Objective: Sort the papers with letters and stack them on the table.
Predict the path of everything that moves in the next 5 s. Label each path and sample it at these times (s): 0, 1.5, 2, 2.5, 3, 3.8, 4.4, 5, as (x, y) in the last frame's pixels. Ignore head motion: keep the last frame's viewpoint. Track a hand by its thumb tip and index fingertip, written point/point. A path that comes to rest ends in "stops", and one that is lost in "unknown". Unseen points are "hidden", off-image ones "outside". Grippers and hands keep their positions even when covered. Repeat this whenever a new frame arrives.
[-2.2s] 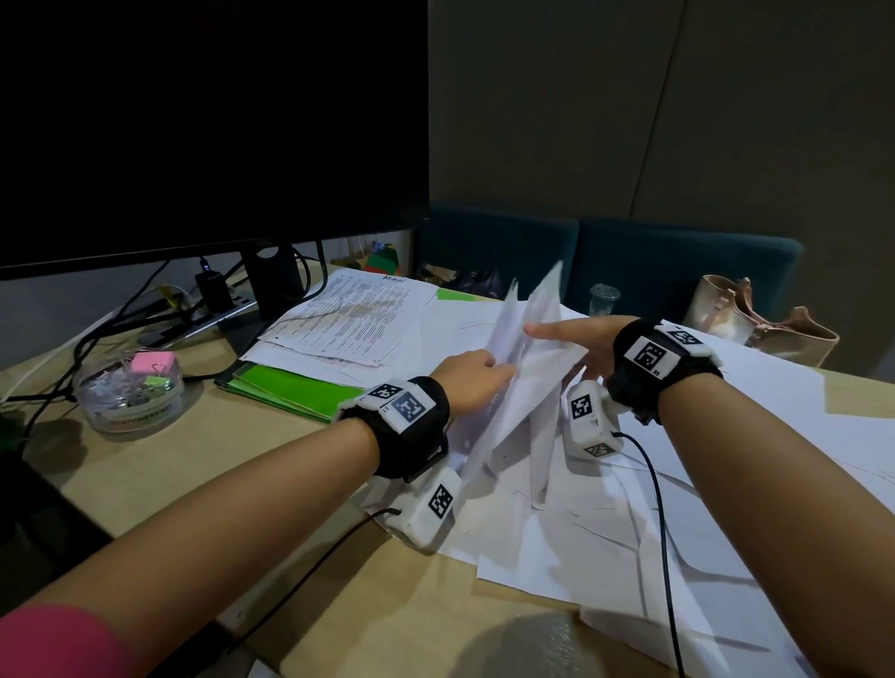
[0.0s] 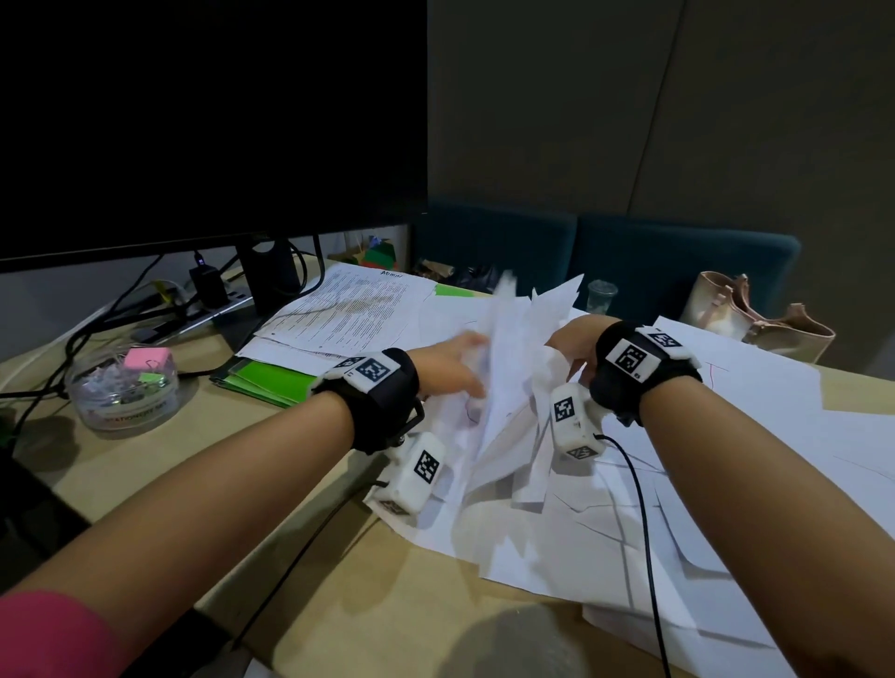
sheet with red letter D: hidden (495, 333) (501, 332) (521, 309) (455, 250) (494, 206) (572, 292) (557, 387)
bunch of white sheets: (517, 384) (543, 390) (539, 388) (532, 381) (471, 440) (560, 488) stops
sheet with red letter J: (741, 391) (741, 391) (741, 391) (741, 391) (741, 391) hidden hidden (713, 394)
left hand: (481, 393)/(486, 342) (489, 368)/(467, 370) (484, 373)/(466, 366) (493, 334)/(503, 330) (395, 203)/(394, 200) (512, 106)/(522, 106) (513, 291)/(449, 259) (482, 382)/(471, 371)
right hand: (543, 370)/(541, 370) (584, 365)/(580, 374) (587, 358)/(582, 365) (574, 342)/(564, 351) (493, 332)/(503, 340) (553, 233)/(576, 182) (631, 323)/(617, 325) (707, 425)/(724, 425)

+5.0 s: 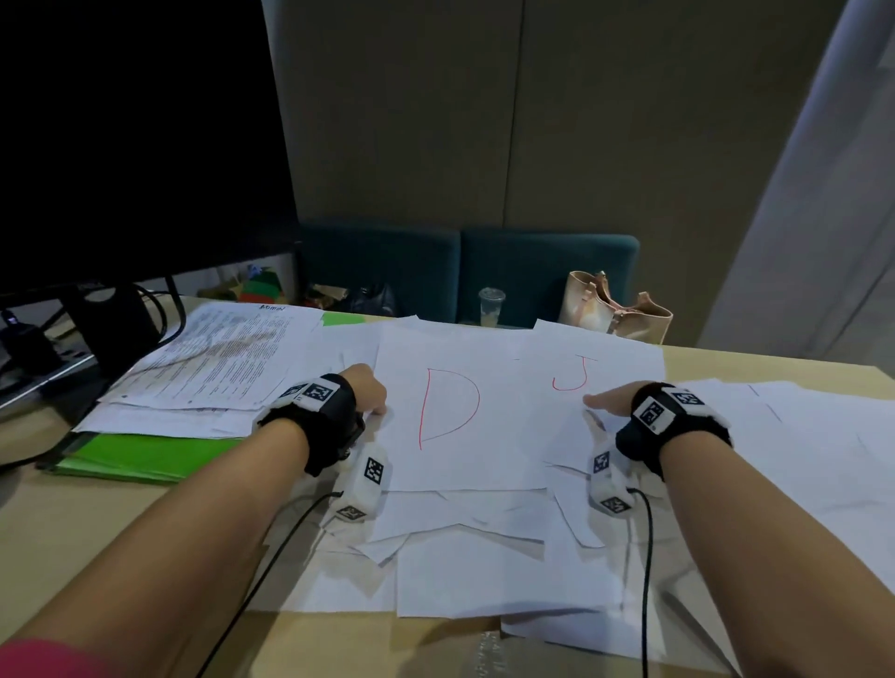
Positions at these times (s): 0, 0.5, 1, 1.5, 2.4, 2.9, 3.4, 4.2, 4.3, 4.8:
sheet with red letter D: (447, 405) (419, 416) stops
printed form marked H.R.: hidden hidden hidden hidden hidden hidden hidden (661, 378) (664, 358) (642, 309)
sheet with red letter J: (585, 384) (513, 381) hidden hidden hidden hidden hidden hidden hidden hidden
sheet with red letter S: hidden (853, 569) (853, 569) (853, 569) (853, 569) (853, 569) (853, 569) (805, 495) (839, 483) (883, 464)
left hand: (378, 410)/(367, 400) (341, 417)/(331, 408) (360, 418)/(336, 402) (360, 421)/(332, 402) (602, 472)/(573, 403) (592, 477)/(541, 387) (591, 476)/(538, 386) (588, 477)/(537, 419) (587, 477)/(536, 422) (583, 370)/(589, 350)
right hand: (584, 412)/(598, 409) (506, 424)/(511, 419) (605, 432)/(614, 422) (539, 424)/(562, 403) (653, 397)/(635, 373) (663, 407)/(644, 379) (641, 431)/(621, 393) (664, 326)/(655, 323) (675, 301)/(669, 299) (671, 242)/(670, 234)

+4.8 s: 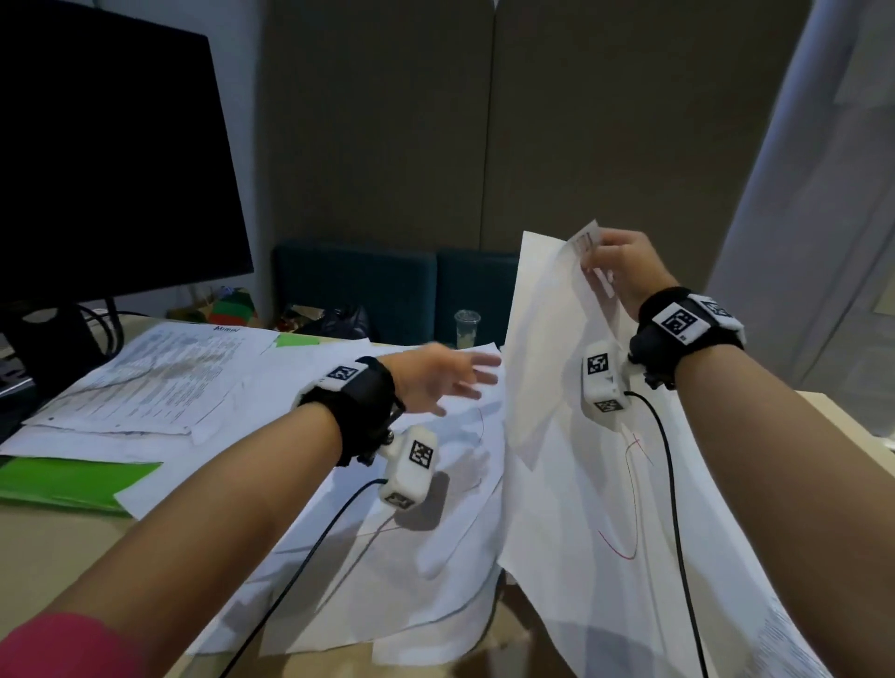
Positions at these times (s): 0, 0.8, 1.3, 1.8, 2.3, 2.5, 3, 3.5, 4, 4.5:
sheet with red letter L: hidden hidden hidden hidden hidden hidden hidden hidden (375, 442) (357, 446)
sheet with red letter N: hidden hidden (510, 424) (479, 362) (481, 256) (435, 311) (459, 351) (482, 391) (505, 429) (505, 429)
printed form marked H.R.: (559, 335) (427, 297) (337, 212) (255, 263) (248, 268) (245, 267) (278, 257) (350, 340) (476, 286) (338, 333)
sheet with red letter S: (615, 503) hidden hidden hidden (682, 559) hidden hidden hidden hidden hidden
left hand: (487, 396)/(508, 375) (375, 280)/(375, 266) (290, 211)/(272, 202) (209, 270)/(207, 258) (184, 266)/(179, 250) (182, 263)/(177, 247) (219, 248)/(215, 228) (295, 344)/(297, 335) (312, 418)/(320, 408) (296, 347)/(301, 382)
right hand: (584, 270)/(581, 263) (498, 313)/(502, 314) (499, 357)/(487, 344) (524, 304)/(520, 303) (494, 212)/(480, 198) (455, 301)/(448, 295) (412, 432)/(438, 425) (432, 331)/(444, 335) (517, 264)/(528, 260) (364, 361)/(364, 360)

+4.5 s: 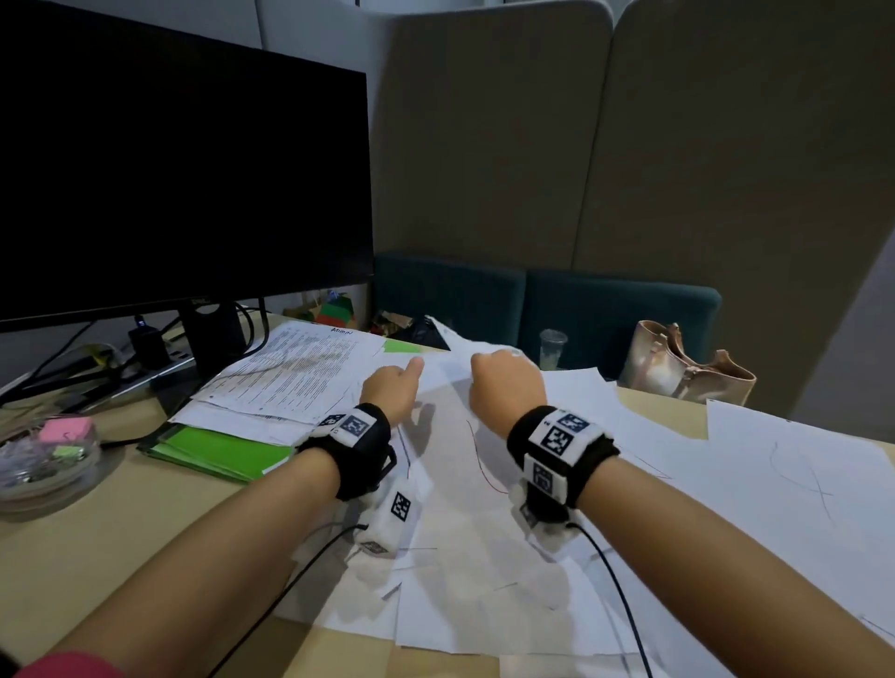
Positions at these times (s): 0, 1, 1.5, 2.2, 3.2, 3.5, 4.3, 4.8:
printed form marked H.R.: (473, 350) (399, 391) (325, 374) (282, 362) (288, 374) stops
left hand: (419, 357)/(418, 391) (337, 368)/(331, 350) (265, 382)/(274, 364) (296, 406)/(279, 399) (387, 422)/(369, 410) (424, 470)/(398, 454) (450, 495)/(416, 439) (441, 494)/(415, 438)
right hand: (487, 378)/(484, 376) (483, 407)/(477, 398) (395, 385)/(390, 384) (352, 383)/(349, 378) (522, 413)/(531, 416) (548, 443)/(564, 447) (589, 440)/(598, 421) (679, 469)/(689, 452)

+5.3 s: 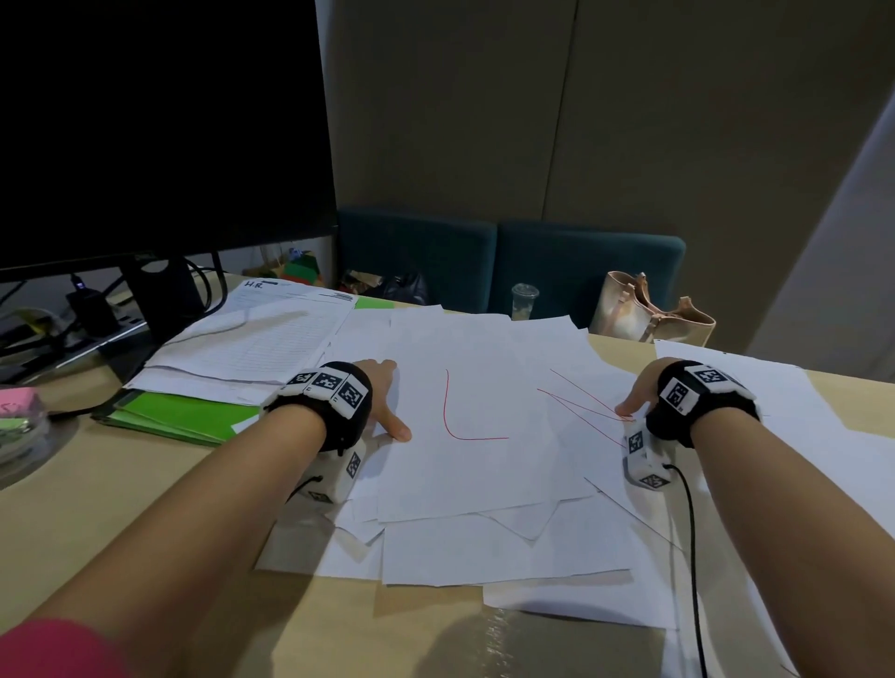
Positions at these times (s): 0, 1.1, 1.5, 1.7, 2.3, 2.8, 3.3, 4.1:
sheet with red letter L: (468, 414) (468, 414) (468, 414) (468, 414) (468, 414) (468, 414) (424, 356) (398, 180)
sheet with red letter N: (585, 405) (579, 406) (579, 392) (582, 342) (570, 246) (564, 236) (565, 228) (543, 252)
left hand: (411, 442)/(386, 381) (429, 414)/(383, 379) (430, 421)/(394, 391) (453, 415)/(396, 382) (437, 426)/(384, 372) (448, 414)/(384, 369) (383, 327)/(363, 312) (327, 143)/(332, 134)
right hand: (621, 415)/(645, 408) (619, 420)/(632, 406) (642, 343)/(653, 332) (651, 299)/(647, 296) (665, 243)/(663, 232) (660, 222)/(650, 217) (662, 225)/(655, 220) (626, 269)/(623, 256)

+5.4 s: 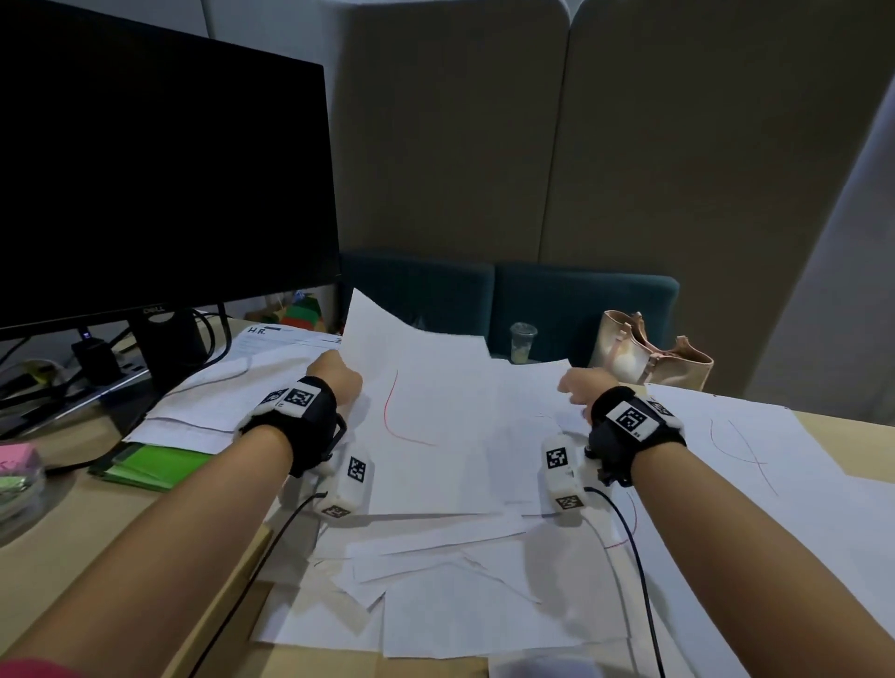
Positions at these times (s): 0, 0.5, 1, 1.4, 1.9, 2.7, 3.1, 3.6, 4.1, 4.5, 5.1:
sheet with red letter L: (417, 415) (410, 440) (413, 441) (407, 454) (344, 374) (434, 457) (444, 468) (387, 439) (380, 450) (366, 339) (385, 289)
sheet with red letter Q: hidden (541, 436) (547, 409) (557, 283) (523, 273) (525, 275) (523, 279) (509, 284) (510, 287) (514, 285) (521, 268)
left hand: (351, 384)/(344, 375) (341, 405)/(331, 385) (349, 412)/(342, 389) (343, 425)/(337, 404) (273, 348)/(268, 336) (378, 439)/(346, 417) (383, 441)/(357, 417) (335, 373)/(341, 350) (329, 398)/(334, 372) (298, 325)/(292, 301) (305, 287)/(300, 266)
right hand: (573, 384)/(558, 392) (604, 409)/(613, 403) (603, 346)/(605, 342) (609, 208)/(611, 202) (606, 204)/(603, 204) (596, 213)/(595, 213) (592, 219)/(591, 218) (573, 224)/(573, 223) (577, 224)/(577, 223) (581, 226)/(579, 225) (568, 215)/(561, 214)

